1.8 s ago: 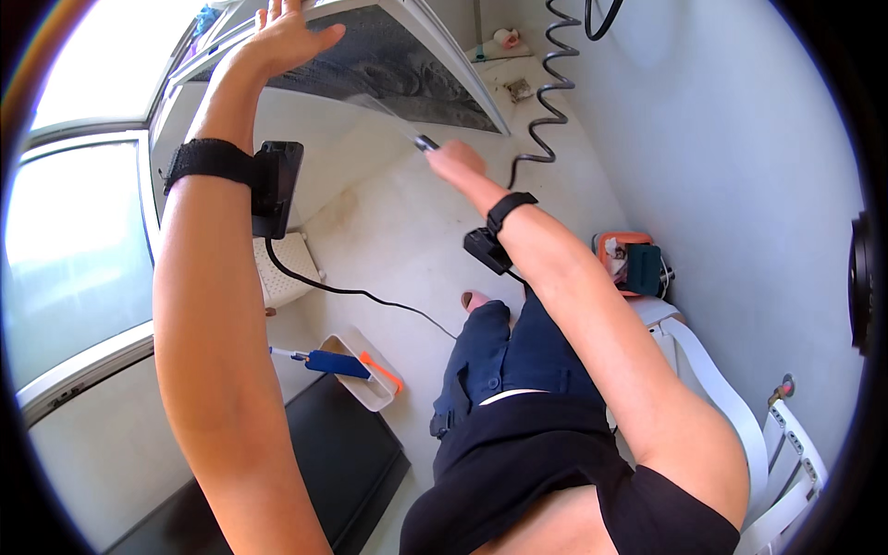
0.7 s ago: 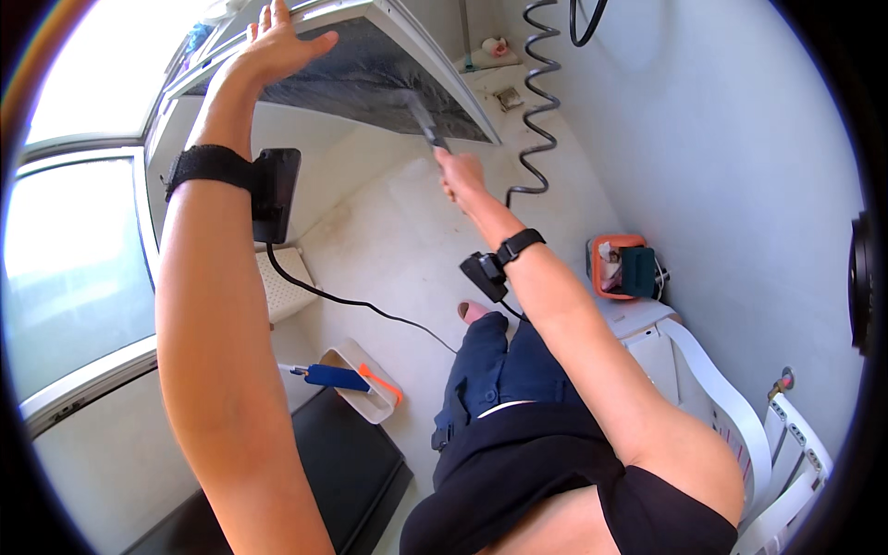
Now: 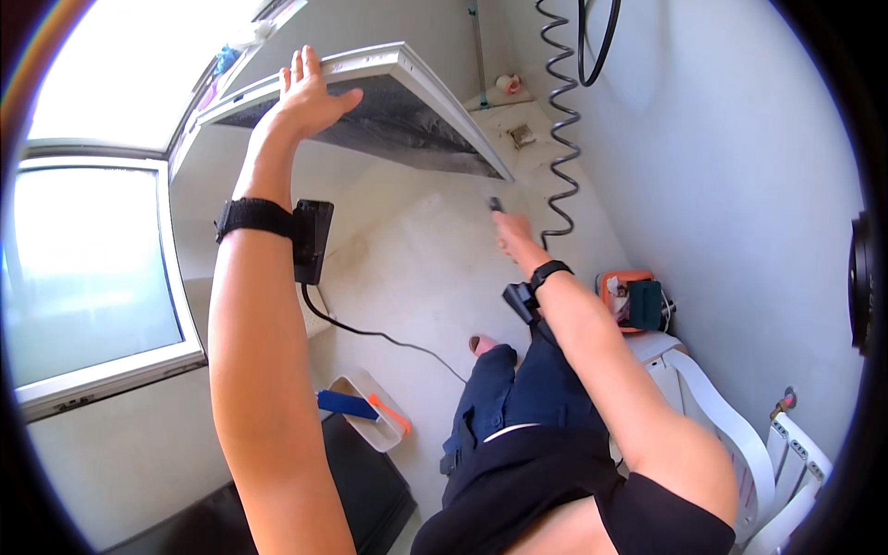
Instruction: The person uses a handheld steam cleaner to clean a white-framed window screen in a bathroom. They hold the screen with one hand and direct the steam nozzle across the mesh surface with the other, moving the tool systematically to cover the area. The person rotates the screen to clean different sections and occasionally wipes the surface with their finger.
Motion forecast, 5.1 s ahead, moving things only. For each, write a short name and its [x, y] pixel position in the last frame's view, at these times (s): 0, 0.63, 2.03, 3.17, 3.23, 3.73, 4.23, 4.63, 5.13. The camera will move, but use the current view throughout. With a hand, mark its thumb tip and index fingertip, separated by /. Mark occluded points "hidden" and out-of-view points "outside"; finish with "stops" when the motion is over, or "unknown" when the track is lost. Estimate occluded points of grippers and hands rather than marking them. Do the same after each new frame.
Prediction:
handheld spray nozzle with coiled hose: [499, 214] [531, 244] [443, 196] [441, 247] [434, 236] [522, 256] [522, 255] [514, 255] [488, 183]
left hand: [358, 96]/[305, 50] [346, 85]/[295, 38] [342, 74]/[292, 27] [351, 65]/[303, 13] [349, 70]/[307, 16] [359, 61]/[314, 6] [356, 62]/[305, 11] [357, 60]/[308, 19] [353, 56]/[303, 5]
right hand: [493, 211]/[500, 227] [527, 240]/[532, 255] [444, 196]/[450, 214] [436, 233]/[439, 247] [432, 227]/[435, 241] [518, 247]/[518, 259] [516, 248]/[517, 259] [512, 253]/[514, 261] [486, 176]/[491, 196]

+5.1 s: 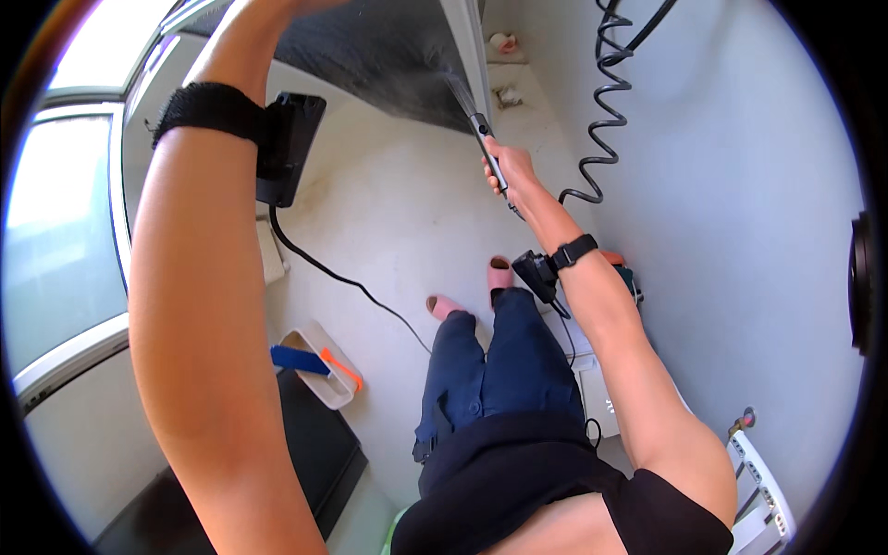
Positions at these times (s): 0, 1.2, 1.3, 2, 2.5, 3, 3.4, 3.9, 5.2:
white-framed window screen: [377, 55] [394, 42] [378, 47] [380, 50] [404, 53] [388, 55] [385, 53] [397, 55] [350, 88]
handheld spray nozzle with coiled hose: [488, 147] [369, 105] [330, 94] [404, 130] [513, 198] [423, 158] [507, 190] [542, 209] [531, 3]
left hand: outside outside outside outside outside outside outside outside [251, 51]/[208, 21]
right hand: [487, 140]/[488, 162] [369, 110]/[377, 133] [314, 90]/[328, 111] [401, 132]/[407, 150] [509, 194]/[512, 208] [420, 160]/[428, 175] [503, 187]/[510, 203] [539, 206]/[542, 221] [544, 46]/[567, 23]

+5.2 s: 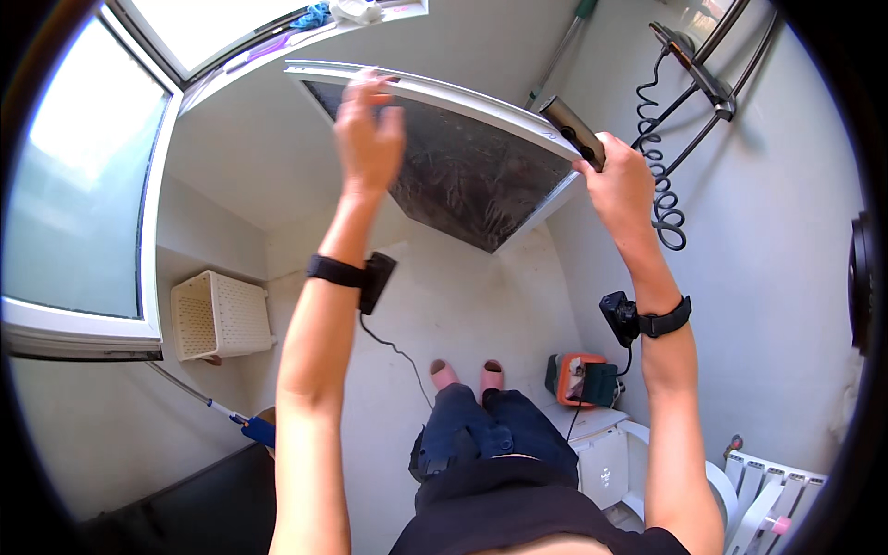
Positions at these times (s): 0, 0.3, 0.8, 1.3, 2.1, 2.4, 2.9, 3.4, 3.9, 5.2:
white-framed window screen: [458, 166] [440, 157] [456, 169] [435, 188] [348, 229] [339, 237] [371, 239] [420, 234] [389, 272] [315, 338]
handheld spray nozzle with coiled hose: [579, 136] [583, 142] [660, 170] [692, 168] [397, 149] [383, 143] [475, 96] [558, 125] [553, 203] [372, 251]
left hand: [394, 111]/[376, 70] [315, 143]/[282, 125] [340, 145]/[331, 127] [371, 157]/[350, 129] [332, 209]/[309, 175] [335, 211]/[313, 183] [290, 337]/[276, 312] [310, 316]/[300, 314] [286, 311]/[273, 307] [346, 287]/[349, 284]
right hand: [582, 162]/[596, 150] [580, 171]/[598, 157] [640, 186]/[656, 169] [652, 178]/[660, 157] [380, 168]/[359, 106] [354, 162]/[341, 116] [455, 139]/[458, 112] [528, 148]/[536, 132] [542, 220]/[549, 211] [390, 262]/[376, 242]

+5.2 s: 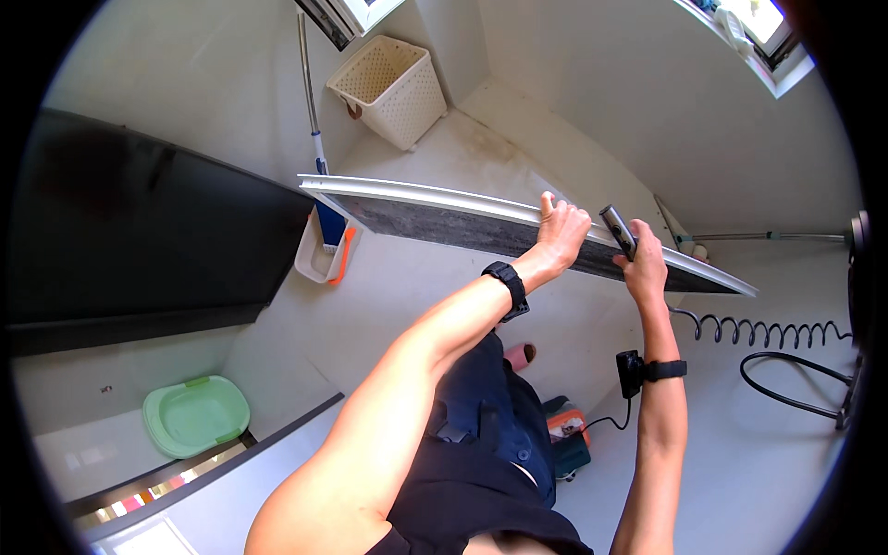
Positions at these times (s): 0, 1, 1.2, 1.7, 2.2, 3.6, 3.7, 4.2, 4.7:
white-framed window screen: [499, 229] [516, 237] [540, 226] [521, 204] [502, 167] [555, 177] [553, 184] [529, 191] [521, 190]
handheld spray nozzle with coiled hose: [622, 234] [623, 208] [679, 213] [658, 271] [610, 347] [616, 355] [630, 360] [647, 331] [661, 358]
left hand: [570, 227]/[574, 228] [336, 208]/[331, 191] [347, 196]/[341, 179] [360, 61]/[338, 53] outside [482, 106]/[474, 95] [478, 122]/[468, 109] [418, 170]/[417, 159] [409, 174]/[409, 160]
right hand: [622, 258]/[634, 235] [637, 238]/[651, 215] [673, 244]/[686, 224] [653, 293]/[665, 288] [603, 358]/[610, 363] [617, 360]/[616, 369] [630, 364]/[630, 370] [655, 344]/[655, 347] [658, 362]/[657, 366]

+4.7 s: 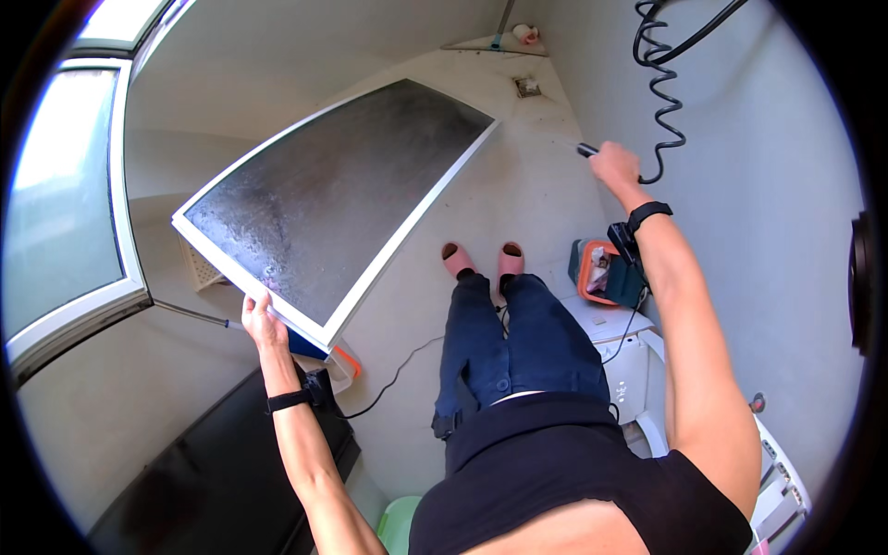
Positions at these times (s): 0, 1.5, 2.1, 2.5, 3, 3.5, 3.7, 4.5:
handheld spray nozzle with coiled hose: [592, 153] [559, 152] [528, 152] [480, 131] [538, 123] [583, 143] [552, 111] [536, 90]
left hand: [266, 292]/[257, 283] [270, 300]/[259, 285] [268, 301]/[263, 285] [270, 305]/[267, 290] [268, 304]/[269, 291] stops
right hand: [593, 159]/[598, 161] [557, 159]/[568, 162] [537, 159]/[548, 161] [492, 135]/[507, 138] [551, 130]/[558, 131] [586, 141]/[594, 143] [564, 120]/[574, 121] [535, 97]/[550, 99]

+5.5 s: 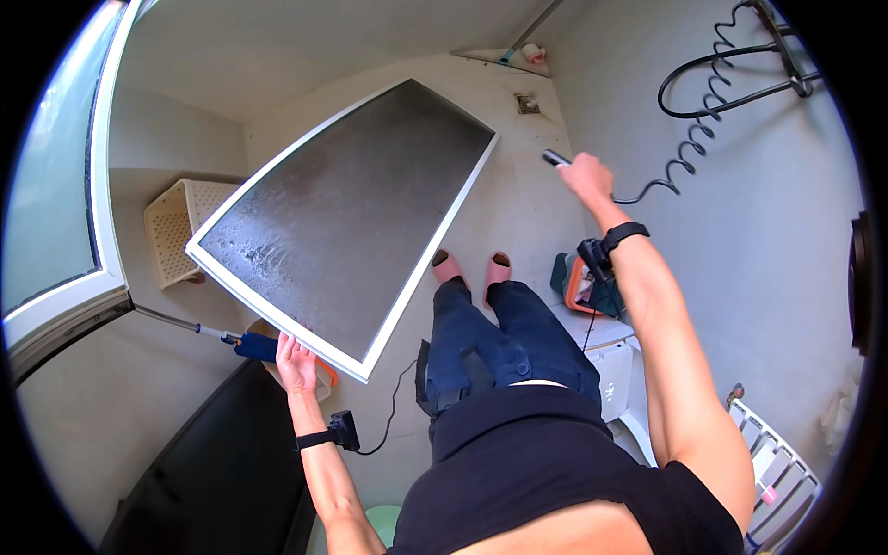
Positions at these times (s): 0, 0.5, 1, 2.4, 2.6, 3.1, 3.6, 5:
white-framed window screen: [347, 215] [349, 216] [352, 214] [354, 215] [361, 221] [373, 230] [397, 287] [358, 310]
handheld spray nozzle with coiled hose: [559, 162] [586, 182] [583, 206] [557, 170] [540, 168] [588, 164] [612, 171] hidden
left hand: [290, 336]/[289, 322] [287, 336]/[286, 319] [284, 337]/[285, 318] [277, 341]/[274, 319] [277, 342]/[272, 319] [287, 312]/[275, 303] [325, 379]/[293, 355] [313, 437]/[263, 422]
right hand: [559, 169]/[571, 173] [584, 187]/[592, 189] [582, 213]/[594, 216] [562, 179]/[572, 178] [550, 177]/[560, 178] [594, 177]/[605, 173] [619, 164]/[618, 164] [591, 223]/[589, 216]

